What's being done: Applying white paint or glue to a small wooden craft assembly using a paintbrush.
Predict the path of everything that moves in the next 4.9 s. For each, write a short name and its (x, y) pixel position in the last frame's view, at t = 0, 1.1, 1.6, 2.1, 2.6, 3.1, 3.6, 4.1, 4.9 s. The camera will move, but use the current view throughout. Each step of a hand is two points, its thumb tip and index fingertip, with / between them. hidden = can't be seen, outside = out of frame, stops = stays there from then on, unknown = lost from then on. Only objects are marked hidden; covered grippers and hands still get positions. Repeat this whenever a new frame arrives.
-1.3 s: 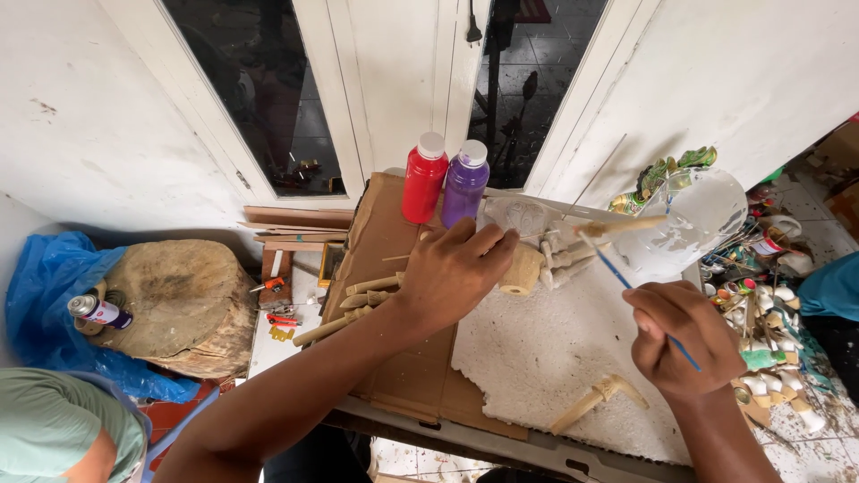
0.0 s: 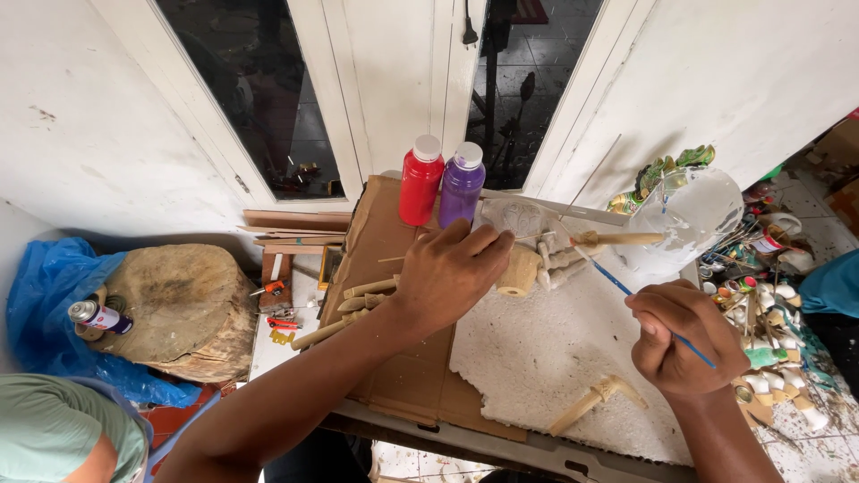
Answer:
blue-handled paintbrush: (640, 302) (640, 300) (641, 307) (637, 284) (616, 307) (609, 303) (609, 301) (617, 289) (617, 296)
wooden limb assembly on a thin stick: (597, 239) (598, 246) (593, 240) (599, 234) (584, 218) stops
left hand: (500, 242)/(502, 240) (504, 237)/(508, 238) (504, 235)/(508, 233) (504, 231)/(506, 228) (496, 221)/(497, 215) stops
right hand: (650, 322)/(638, 298) (651, 320)/(635, 296) (655, 329)/(640, 305) (651, 315)/(641, 290) (620, 314)/(609, 307) (611, 304)/(600, 297) (617, 301)/(606, 300) (619, 286)/(607, 289) (619, 298)/(607, 294)

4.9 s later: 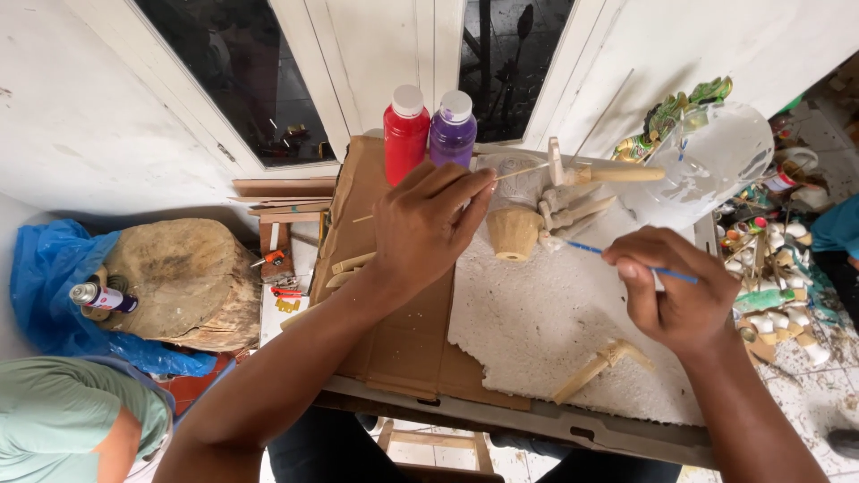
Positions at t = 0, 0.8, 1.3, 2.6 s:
blue-handled paintbrush: (624, 259) (562, 290) (599, 280) (618, 250)
right hand: (627, 261)/(613, 257) (553, 299)/(562, 293) (603, 286)/(602, 284) (622, 253)/(609, 250)

